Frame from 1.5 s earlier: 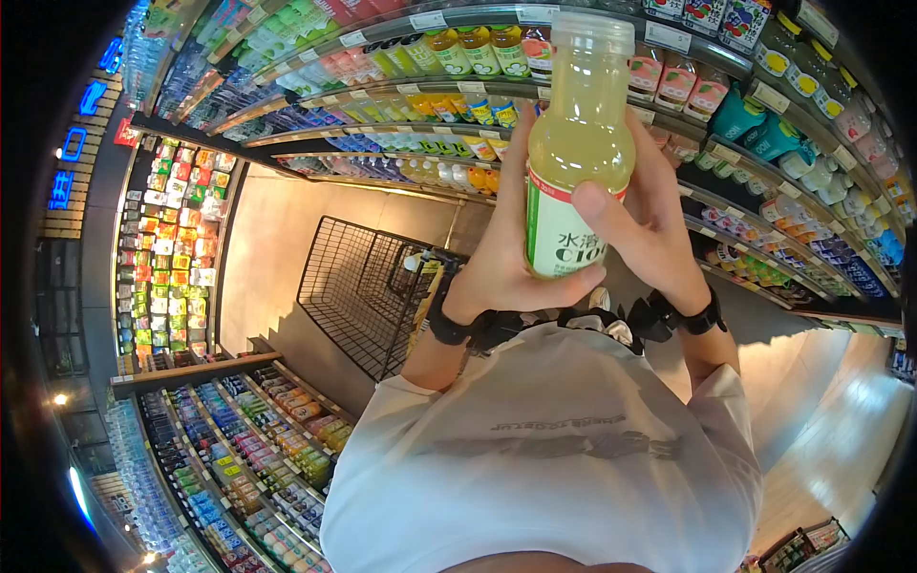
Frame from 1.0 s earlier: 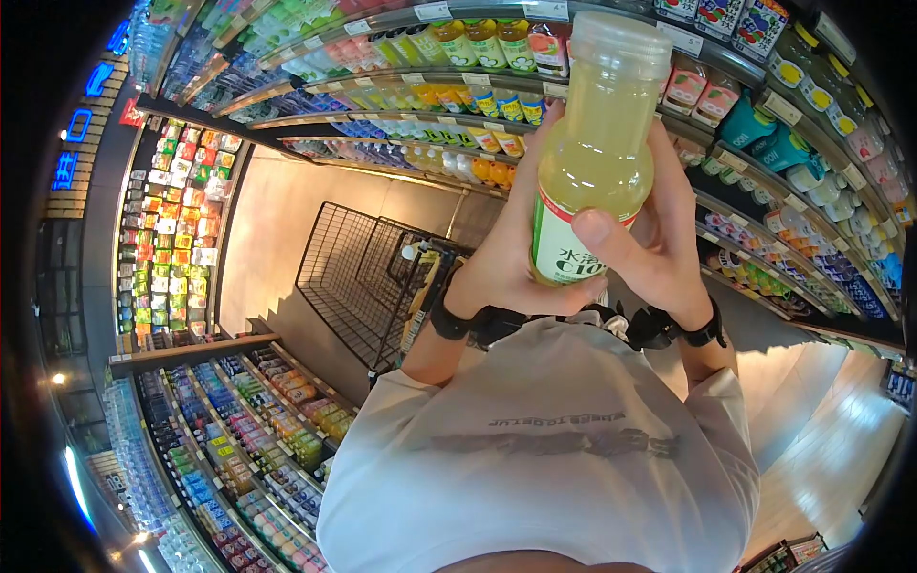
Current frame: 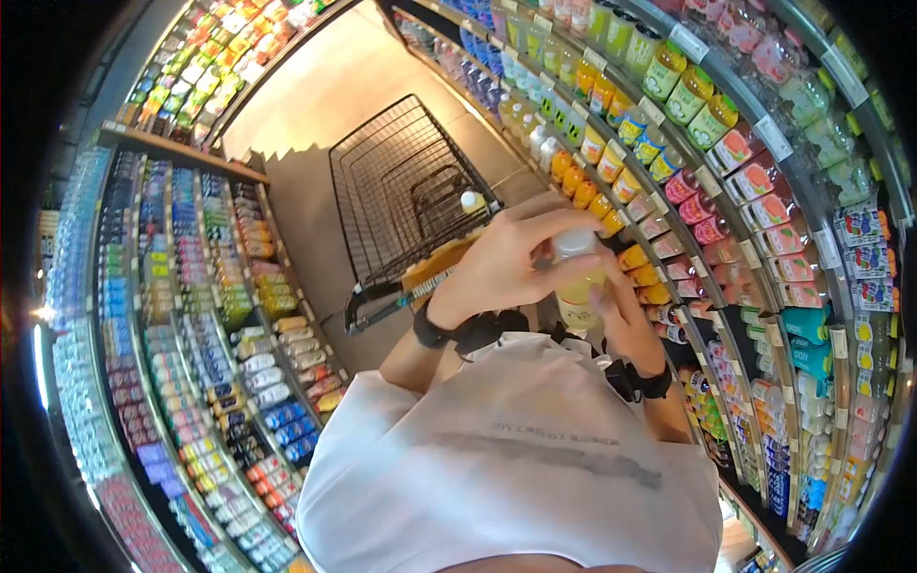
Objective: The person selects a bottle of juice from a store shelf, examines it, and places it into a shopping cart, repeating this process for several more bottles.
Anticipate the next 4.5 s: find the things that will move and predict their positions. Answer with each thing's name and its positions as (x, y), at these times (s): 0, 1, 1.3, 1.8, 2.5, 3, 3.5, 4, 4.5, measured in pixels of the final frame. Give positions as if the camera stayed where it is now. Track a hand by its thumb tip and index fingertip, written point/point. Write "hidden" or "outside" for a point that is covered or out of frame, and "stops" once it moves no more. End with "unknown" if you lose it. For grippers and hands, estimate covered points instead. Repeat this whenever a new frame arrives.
yellow juice bottle with white cap: (577, 279) (443, 208) (450, 212) stops
yellow juice bottle with white cap: hidden hidden hidden hidden hidden hidden (768, 380) (763, 358) (743, 263)
left hand: (587, 259)/(595, 226) (446, 206)/(439, 200) (443, 205)/(439, 200) (446, 209)/(440, 205) (420, 196)/(415, 198) (434, 201)/(428, 192) (592, 182)/(595, 165) (723, 372)/(767, 326) (723, 293)/(737, 250)
right hand: (591, 292)/(588, 250) (585, 267)/(575, 264) (620, 305)/(612, 303) (681, 343)/(668, 336) (769, 342)/(770, 341) (764, 339)/(764, 346) (767, 394)/(768, 400) (800, 373)/(801, 362) (740, 305)/(769, 262)

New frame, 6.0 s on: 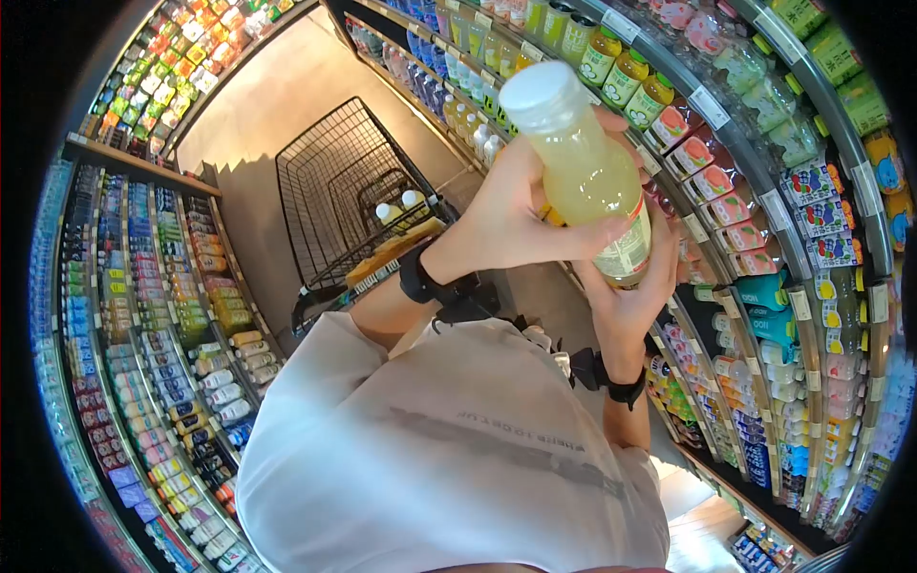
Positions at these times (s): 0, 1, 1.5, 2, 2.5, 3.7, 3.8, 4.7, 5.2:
yellow juice bottle with white cap: (590, 179) (568, 183) (583, 188) (536, 157) (411, 121) (320, 134) (317, 135) (311, 152) (360, 215)
left hand: (615, 234)/(624, 124) (582, 233)/(600, 98) (594, 249)/(611, 125) (519, 211)/(515, 86) (383, 164)/(331, 55) (276, 151)/(252, 82) (268, 150)/(247, 83) (322, 137)/(315, 127) (359, 202)/(352, 204)
right hand: (578, 245)/(647, 197) (562, 254)/(648, 225) (555, 270)/(628, 216) (511, 254)/(579, 192) (430, 232)/(466, 183) (357, 221)/(398, 155) (357, 223)/(398, 156) (408, 215)/(411, 188) (474, 244)/(479, 228)

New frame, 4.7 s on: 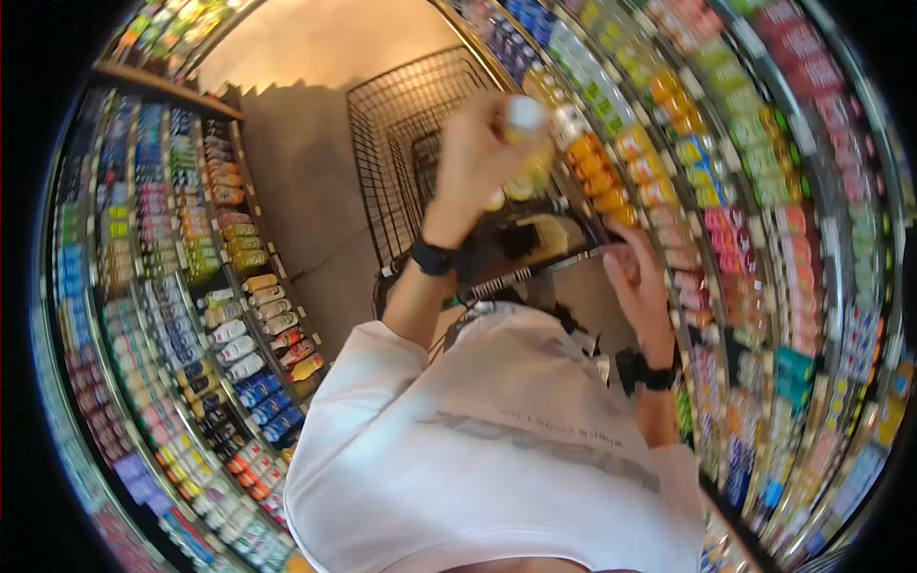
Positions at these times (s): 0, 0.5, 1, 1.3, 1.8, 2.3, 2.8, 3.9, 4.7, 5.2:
yellow juice bottle with white cap: (526, 150) (460, 192) (472, 203) stops
yellow juice bottle with white cap: hidden hidden hidden hidden hidden (735, 334) (747, 356) (774, 390) (797, 424) (776, 358)
left hand: (545, 134)/(524, 109) (462, 175)/(450, 174) (474, 197)/(469, 201) (435, 168)/(432, 170) (493, 218)/(481, 204) (584, 252)/(575, 234) (636, 266)/(630, 250) (754, 410)/(773, 376) (754, 449)/(785, 408) (730, 422)/(756, 350)
right hand: (608, 260)/(613, 228) (646, 297)/(648, 279) (672, 323)/(671, 312) (713, 352)/(708, 347) (748, 345)/(750, 344) (747, 351)/(747, 344) (743, 355)/(751, 358) (782, 395)/(782, 380) (792, 453)/(824, 397) (759, 388)/(797, 321)

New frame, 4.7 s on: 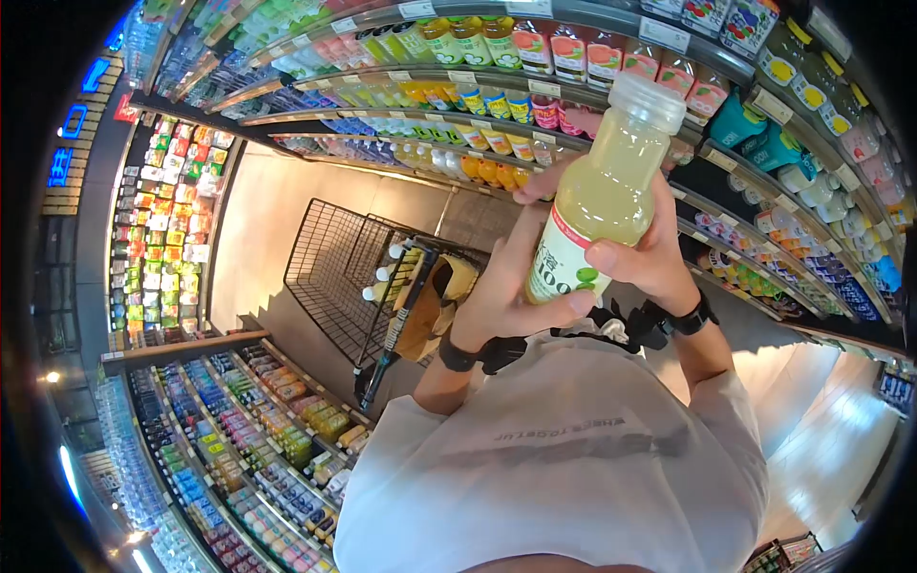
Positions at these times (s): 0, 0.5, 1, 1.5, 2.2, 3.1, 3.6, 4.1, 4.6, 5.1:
yellow juice bottle with white cap: (598, 201) (357, 233) (355, 258) (330, 260) (340, 221) (317, 228) (286, 249) (368, 255) (385, 256) (384, 256)
left hand: (589, 297)/(569, 205) (368, 320)/(360, 244) (322, 239)/(323, 210) (246, 257)/(266, 219) (235, 237)/(252, 191) (237, 236)/(242, 206) (278, 234)/(260, 232) (355, 252)/(351, 256) (382, 251)/(377, 249) (329, 258)/(320, 256)
right hand: (584, 253)/(576, 119) (319, 283)/(322, 202) (340, 285)/(344, 228) (378, 332)/(378, 277) (399, 272)/(400, 200) (371, 285)/(365, 226) (387, 210)/(385, 196) (437, 218)/(436, 219) (528, 233)/(527, 235) (703, 188)/(702, 188)

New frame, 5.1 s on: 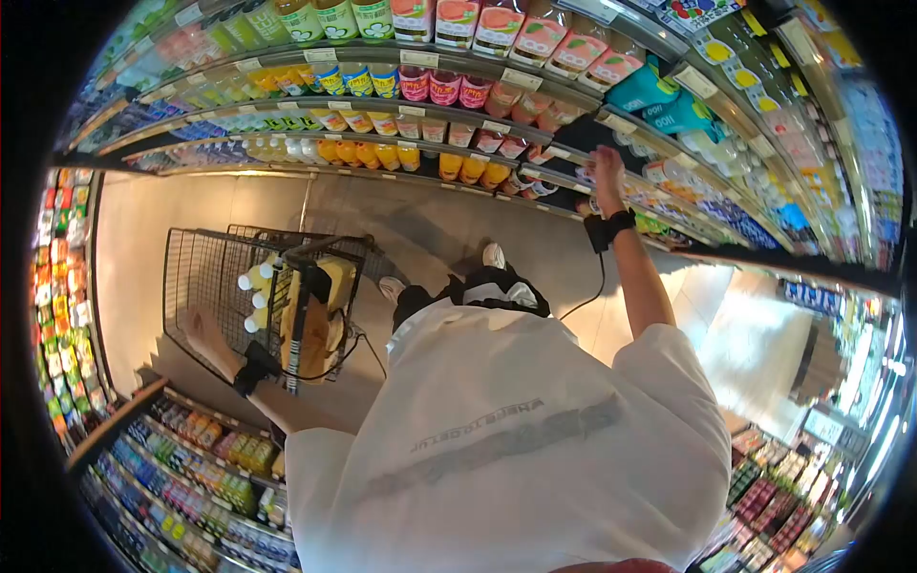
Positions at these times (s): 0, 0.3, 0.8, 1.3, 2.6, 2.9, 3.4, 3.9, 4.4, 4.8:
yellow juice bottle with white cap: hidden hidden (592, 132) (585, 180) (240, 297) (236, 310) (258, 305) (212, 281) (146, 344) (144, 352)
left hand: (201, 307)/(192, 306) (240, 341)/(228, 340) (306, 248)/(291, 239) (557, 217)/(537, 158) (202, 399)/(162, 356) (203, 412)/(153, 345) (157, 454)/(156, 301) (120, 392)/(127, 297) (103, 429)/(98, 386) (106, 415)/(100, 385)
right hand: (595, 150)/(593, 150) (578, 119)/(579, 114) (600, 140)/(606, 130) (614, 179)/(625, 156) (321, 333)/(309, 250) (339, 332)/(303, 246) (371, 250)/(327, 235) (291, 222)/(280, 295) (176, 300)/(191, 367) (168, 319)/(179, 377)

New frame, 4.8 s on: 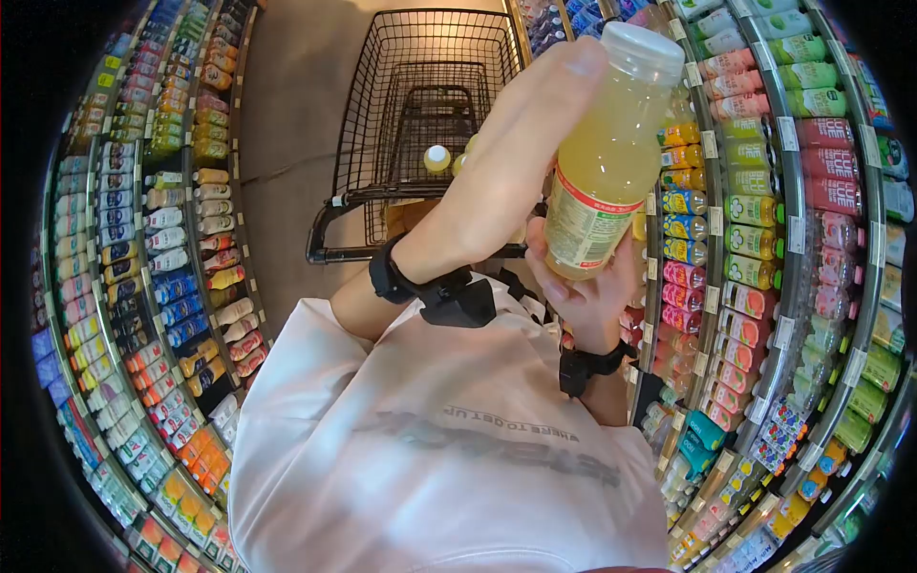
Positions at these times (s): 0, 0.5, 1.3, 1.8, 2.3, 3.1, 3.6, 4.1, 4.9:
yellow juice bottle with white cap: (606, 158) (455, 72) (459, 128) (468, 136) stops
yellow juice bottle with white cap: hidden hidden hidden hidden hidden hidden hidden (649, 421) (683, 466)
left hand: (597, 68)/(630, 65) (472, 75)/(460, 52) (462, 128)/(459, 121) (509, 134)/(503, 114) (653, 543)/(680, 527) outside (641, 572)/(672, 564) (658, 534)/(682, 529) (662, 479)/(695, 459)
right hand: (640, 216)/(556, 212) (608, 197)/(579, 187) (637, 301)/(617, 286) (635, 404)/(633, 401) (671, 403)/(677, 394) (657, 376)/(660, 375) (666, 404)/(663, 406) (647, 440)/(643, 438) (690, 471)/(706, 453)

